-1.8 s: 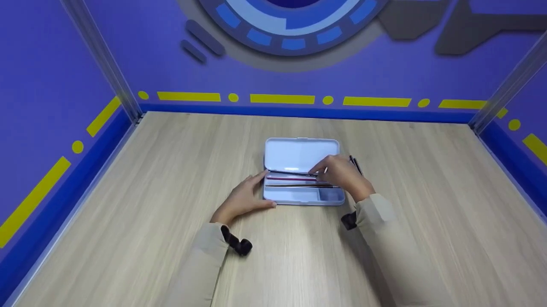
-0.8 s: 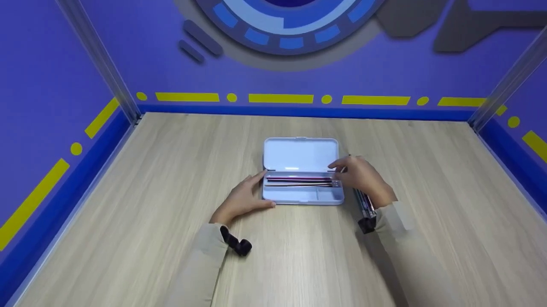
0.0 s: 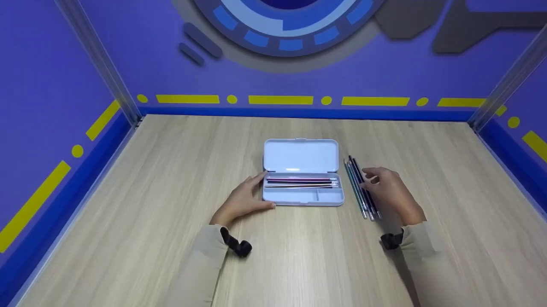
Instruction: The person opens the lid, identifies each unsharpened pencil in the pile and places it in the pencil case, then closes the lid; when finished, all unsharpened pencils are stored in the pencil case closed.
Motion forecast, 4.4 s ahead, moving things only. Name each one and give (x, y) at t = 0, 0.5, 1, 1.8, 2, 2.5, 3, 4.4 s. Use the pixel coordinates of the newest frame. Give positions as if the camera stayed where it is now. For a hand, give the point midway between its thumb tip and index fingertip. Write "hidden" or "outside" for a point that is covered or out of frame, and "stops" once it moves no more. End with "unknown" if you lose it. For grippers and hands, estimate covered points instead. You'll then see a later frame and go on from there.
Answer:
dark unsharpened pencil with gold lettering: (367, 188) (367, 188) (372, 187) (371, 181) (368, 176) (349, 164) (327, 165) (301, 186)
right hand: (366, 180) (373, 191) (375, 193) (375, 188) (372, 183) (360, 176) (339, 174) (316, 178)

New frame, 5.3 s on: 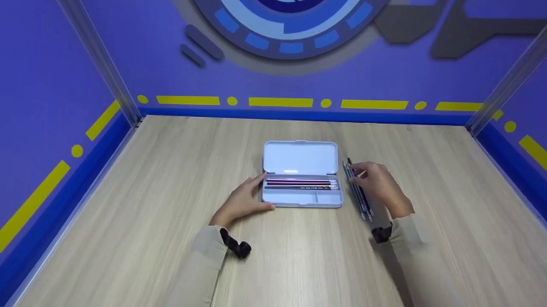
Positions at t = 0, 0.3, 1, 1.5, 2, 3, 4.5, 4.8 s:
dark blue unsharpened pencil: (362, 188) (362, 188) (362, 187) (367, 187) (369, 185) (353, 168) (305, 175) (304, 180)
right hand: (353, 176) (362, 182) (367, 192) (371, 195) (374, 195) (364, 180) (321, 181) (319, 182)

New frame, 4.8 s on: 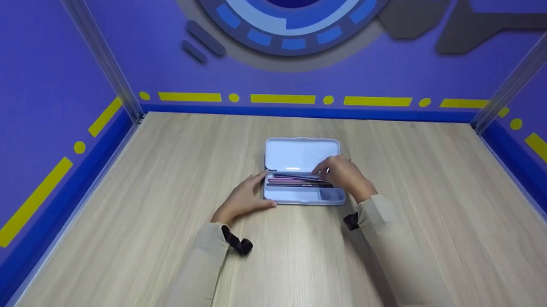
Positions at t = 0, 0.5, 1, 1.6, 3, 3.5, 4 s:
right hand: (320, 179) (323, 181) (319, 179) (318, 180) (325, 146) stops

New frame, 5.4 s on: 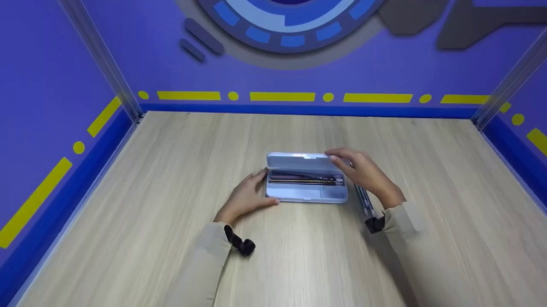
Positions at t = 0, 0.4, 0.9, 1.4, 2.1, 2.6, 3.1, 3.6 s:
right hand: (330, 161) (329, 174) (327, 186) (326, 192) (326, 196) stops

